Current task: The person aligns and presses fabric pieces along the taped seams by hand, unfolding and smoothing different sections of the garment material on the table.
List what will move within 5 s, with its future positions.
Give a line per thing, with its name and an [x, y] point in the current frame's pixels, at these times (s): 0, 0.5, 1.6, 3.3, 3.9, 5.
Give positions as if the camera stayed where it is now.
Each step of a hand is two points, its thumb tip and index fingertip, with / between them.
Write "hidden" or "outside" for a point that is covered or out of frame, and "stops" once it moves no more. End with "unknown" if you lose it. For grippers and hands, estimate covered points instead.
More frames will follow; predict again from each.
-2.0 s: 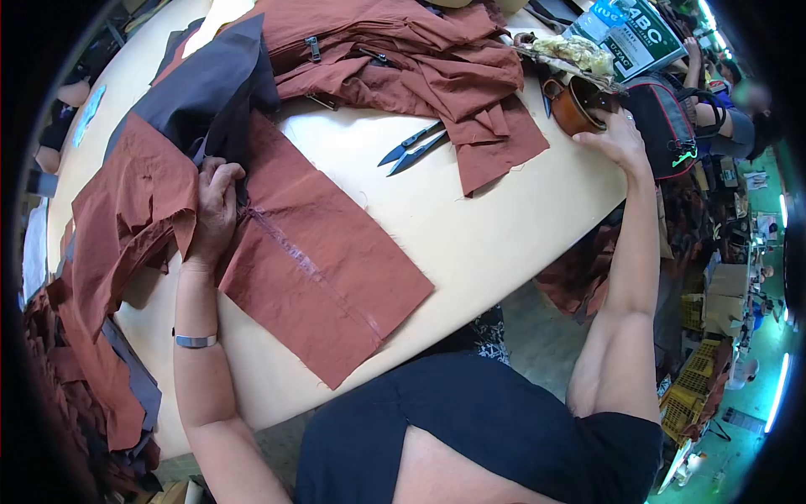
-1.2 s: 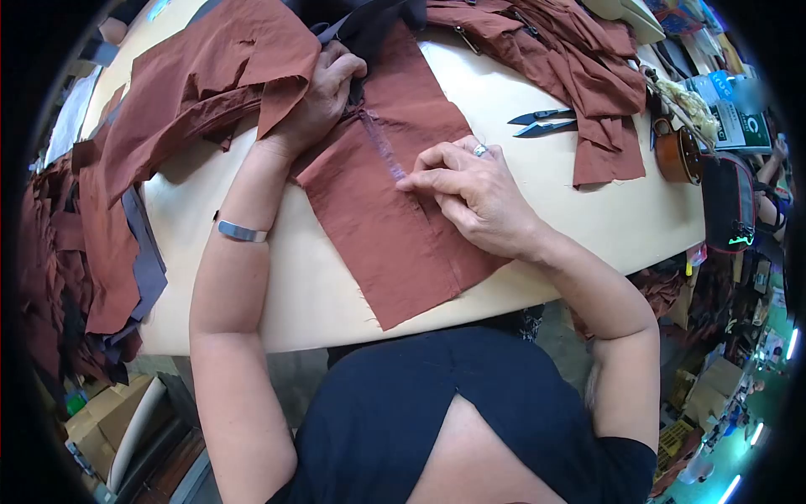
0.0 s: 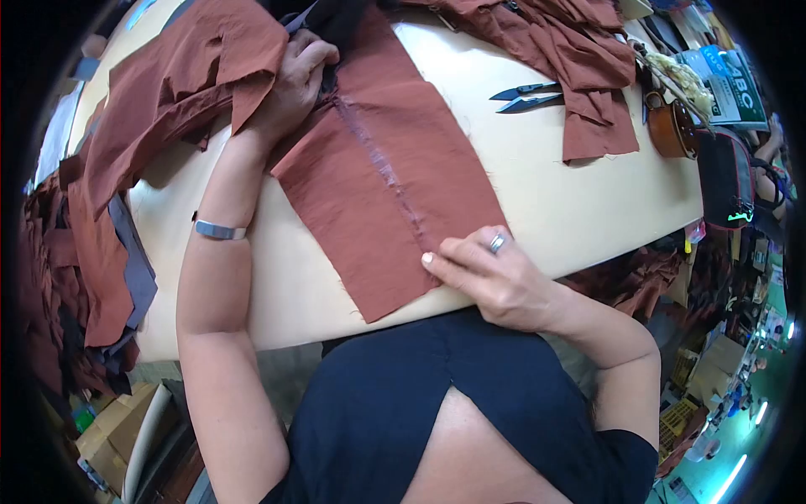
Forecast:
rust-brown garment piece with dark gray lining: [327, 93] [327, 90] [317, 121] hidden [330, 91] [322, 108]
right hand: [464, 282]/[432, 266] [679, 170]/[700, 154] [359, 114]/[333, 109] [366, 130]/[338, 118] [686, 161]/[705, 147] [434, 160]/[395, 156]

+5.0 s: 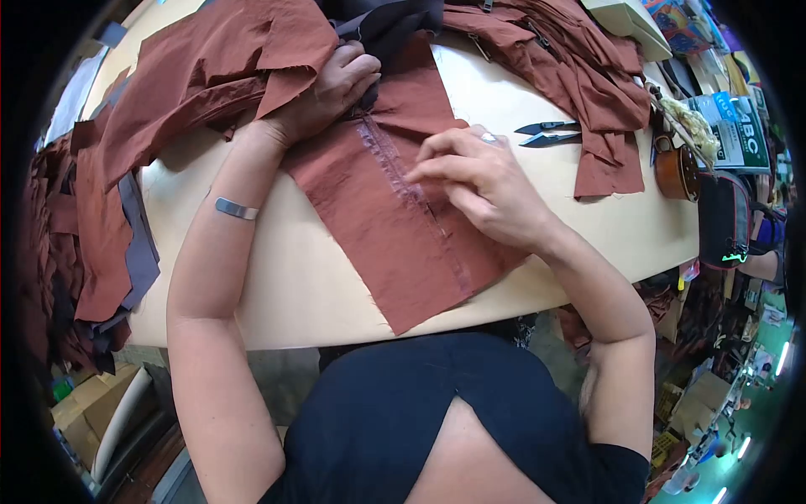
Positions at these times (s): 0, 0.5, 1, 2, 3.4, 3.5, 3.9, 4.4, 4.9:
rust-brown garment piece with dark gray lining: [355, 118] [356, 117] [361, 116] [358, 114] [356, 82] [357, 80] [356, 37] [300, 140] [302, 108]
left hand: [372, 78]/[374, 66] [373, 76]/[373, 66] [373, 76]/[373, 66] [370, 77]/[373, 66] [347, 133]/[357, 98] [339, 135]/[352, 93] [344, 90]/[374, 67] [260, 236]/[271, 200] [271, 214]/[267, 174]
right hand: [461, 185]/[425, 177] [462, 231]/[427, 233] [459, 247]/[426, 236] [470, 289]/[449, 267] [329, 22]/outside [324, 16]/outside outside [349, 25]/outside outside

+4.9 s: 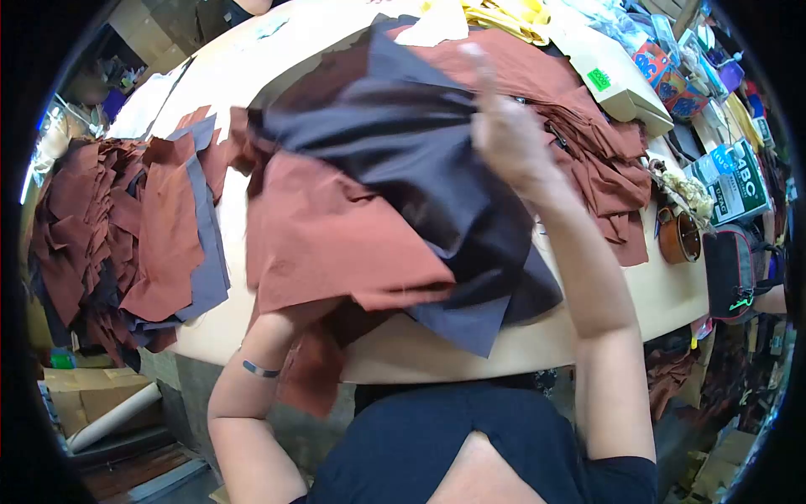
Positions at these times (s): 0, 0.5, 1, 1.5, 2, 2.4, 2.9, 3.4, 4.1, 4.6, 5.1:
rust-brown garment piece with dark gray lining: [384, 195] [377, 218] [346, 202] [336, 197] [331, 180] [365, 217] [361, 217] [362, 229] [356, 227] [353, 215] [358, 210]
left hand: [344, 271]/[344, 240] [242, 209]/[246, 182] [276, 166]/[283, 130] [340, 153]/[339, 143] [391, 225]/[385, 196] [286, 192]/[286, 186] [406, 285]/[397, 248] [301, 230]/[305, 219] [314, 232]/[324, 215] [406, 258]/[405, 227] [420, 261]/[417, 230]
right hand: [482, 120]/[474, 53] [492, 352]/[459, 319] [483, 233]/[455, 193] [434, 173]/[432, 90] [477, 123]/[438, 80] [485, 152]/[455, 102] [423, 166]/[414, 105] [462, 194]/[444, 147] [436, 180]/[425, 142] [450, 189]/[442, 139] [428, 175]/[433, 117]

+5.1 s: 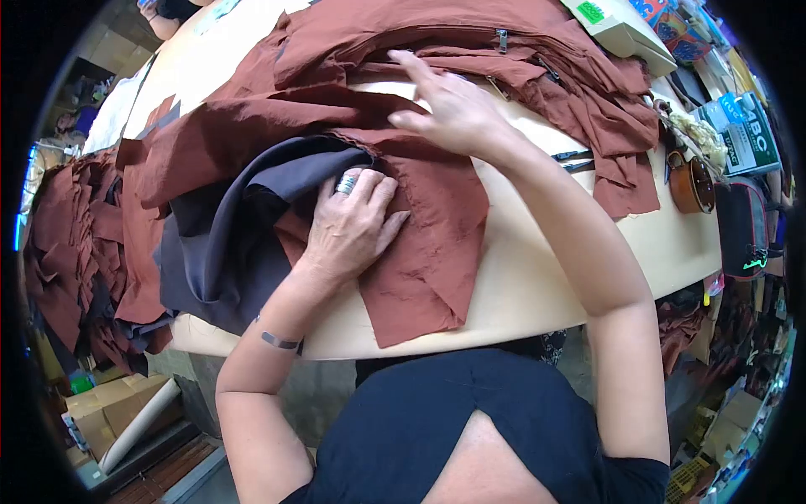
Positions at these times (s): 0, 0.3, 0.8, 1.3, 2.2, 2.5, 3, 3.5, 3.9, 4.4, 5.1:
rust-brown garment piece with dark gray lining: [321, 170] [330, 173] [337, 159] [342, 156] [379, 134] [384, 126] [371, 136] [346, 137] [342, 164] [349, 145] [352, 163]
left hand: [399, 218]/[392, 184] [401, 214]/[397, 187] [411, 209]/[406, 176] [403, 192]/[400, 163] [394, 190]/[394, 153] [393, 188]/[395, 155] [400, 187]/[395, 153] [382, 162]/[381, 148] [333, 209]/[329, 197] [278, 157]/[289, 142] [361, 122]/[383, 105]
right hand: [399, 120]/[397, 56] [356, 71]/[327, 28] [427, 93]/[434, 26] [491, 255]/[457, 200] [695, 222]/[716, 207] [686, 212]/[703, 187] [695, 223]/[709, 209] [422, 143]/[412, 124] [425, 172]/[419, 108] [419, 200]/[409, 113] [436, 225]/[401, 193]

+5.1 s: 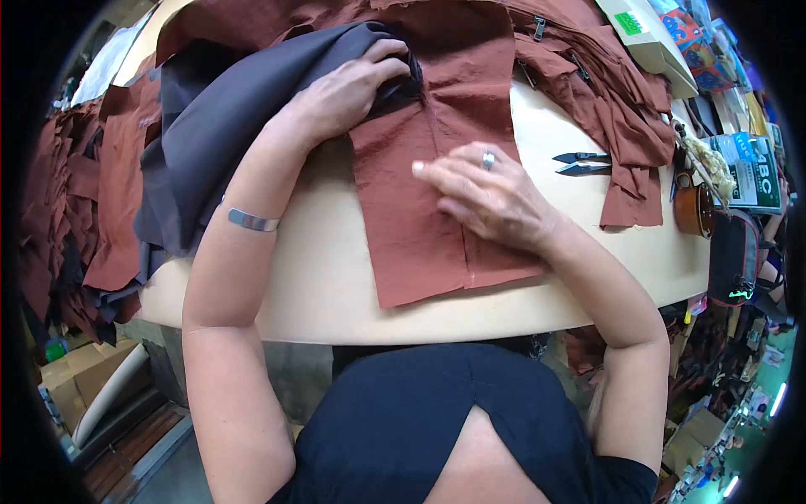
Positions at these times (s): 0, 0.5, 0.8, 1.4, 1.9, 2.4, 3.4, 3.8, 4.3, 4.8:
rust-brown garment piece with dark gray lining: [359, 126] [360, 110] [363, 116] [366, 121] [364, 124] [365, 124] [399, 98] [373, 108] [368, 124] [369, 127]
left hand: [377, 83]/[405, 69] [412, 98]/[410, 71] [407, 92]/[409, 71] [406, 93]/[408, 73] [405, 91]/[409, 73] [406, 92]/[410, 74] [399, 90]/[411, 72] [404, 92]/[410, 74] [406, 91]/[410, 73] [403, 98]/[405, 82]
right hand: [447, 207]/[419, 166] [457, 163]/[443, 126] [454, 123]/[440, 94] [460, 127]/[434, 113] [469, 161]/[439, 143] [481, 223]/[464, 203] [692, 240]/[711, 232] [565, 153]/[549, 122] [483, 182]/[459, 174] [490, 261]/[471, 249]

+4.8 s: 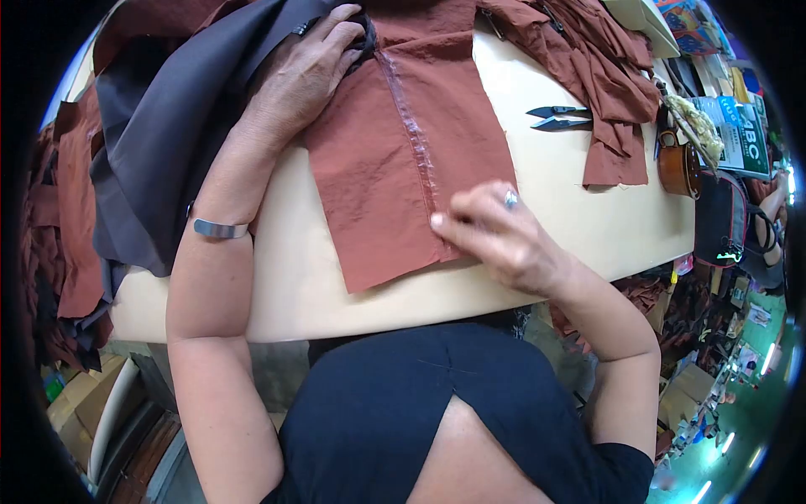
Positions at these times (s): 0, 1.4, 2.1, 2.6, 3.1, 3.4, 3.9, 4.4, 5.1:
rust-brown garment piece with dark gray lining: [315, 94] [347, 56] [313, 79] [310, 90] [308, 95] [308, 97] [303, 101] [305, 110] [304, 108]
left hand: [352, 58]/[353, 40] [342, 50]/[349, 33] [353, 77]/[354, 35] [326, 55]/[355, 31] [321, 58]/[354, 32] [330, 57]/[352, 29] stops
right hand: [464, 230]/[441, 220] [673, 191]/[685, 178] [435, 65]/[408, 42] [403, 65]/[373, 52] [404, 78]/[383, 76] [412, 82]/[376, 72] [431, 143]/[390, 123] [459, 275]/[435, 251] [435, 188]/[411, 160]

